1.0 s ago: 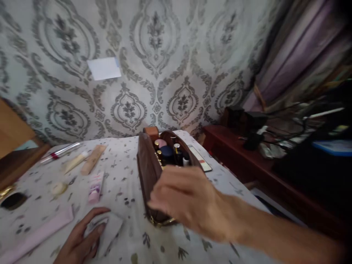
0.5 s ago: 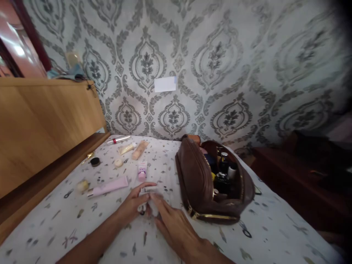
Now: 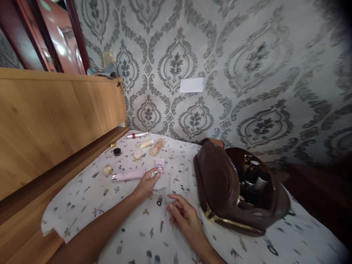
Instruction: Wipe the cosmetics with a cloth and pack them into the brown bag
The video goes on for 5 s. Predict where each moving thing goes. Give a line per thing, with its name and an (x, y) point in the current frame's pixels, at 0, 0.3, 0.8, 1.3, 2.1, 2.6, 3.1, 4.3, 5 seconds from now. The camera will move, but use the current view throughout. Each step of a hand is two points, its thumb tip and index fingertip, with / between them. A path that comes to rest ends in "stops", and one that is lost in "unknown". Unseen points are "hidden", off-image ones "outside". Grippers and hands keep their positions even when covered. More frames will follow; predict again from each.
white cloth: (160, 181) (151, 183) hidden hidden (163, 198) (159, 213) (166, 187) (165, 192) (170, 191)
small jar with black lid: (117, 152) (117, 152) (118, 151) (118, 150) (170, 189) (169, 197) (172, 197) (176, 190) (175, 195)
left hand: (162, 172)/(161, 176) (155, 167)/(151, 178) (127, 149)/(124, 146) (123, 152)/(118, 151) (173, 194)/(172, 184) (173, 201)/(173, 192) (164, 188)/(171, 180) (166, 190)/(173, 181) (169, 193)/(177, 185)
right hand: (167, 203)/(165, 198) (167, 203)/(165, 201) (167, 205)/(165, 206) (167, 205)/(165, 206) (168, 206)/(174, 185) (167, 207)/(172, 193) (167, 205)/(172, 194) (175, 199)/(177, 185) (171, 203)/(176, 188)

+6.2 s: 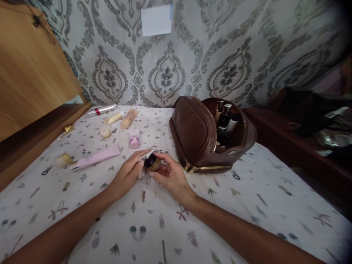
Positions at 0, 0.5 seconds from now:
left hand: (144, 159)/(152, 149) (150, 165)/(156, 154)

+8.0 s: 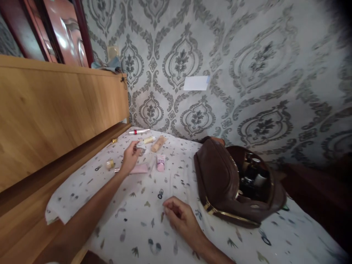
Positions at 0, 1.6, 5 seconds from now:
right hand: (163, 207)/(165, 211) (187, 191)/(181, 189) (178, 202)/(184, 188)

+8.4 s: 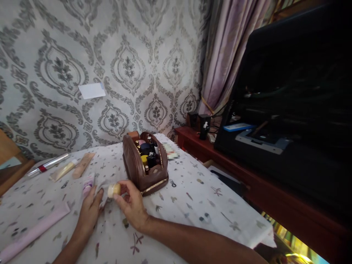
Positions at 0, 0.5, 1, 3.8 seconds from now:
white cloth: (103, 199) (106, 198) (108, 196) (113, 200)
small cream-colored jar: (114, 191) (110, 160) (136, 127) hidden
right hand: (115, 196)/(117, 185) (111, 168)/(110, 157) (137, 129)/(138, 126) (143, 142)/(140, 139)

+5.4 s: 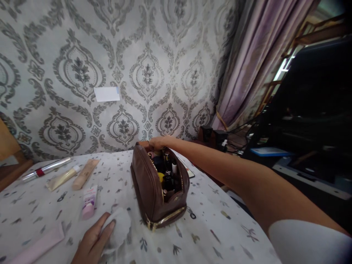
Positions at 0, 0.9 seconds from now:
white cloth: (118, 228) (109, 221)
left hand: (109, 221)/(107, 214) (103, 216)/(105, 220)
right hand: (153, 153)/(153, 151) (118, 225)/(112, 231)

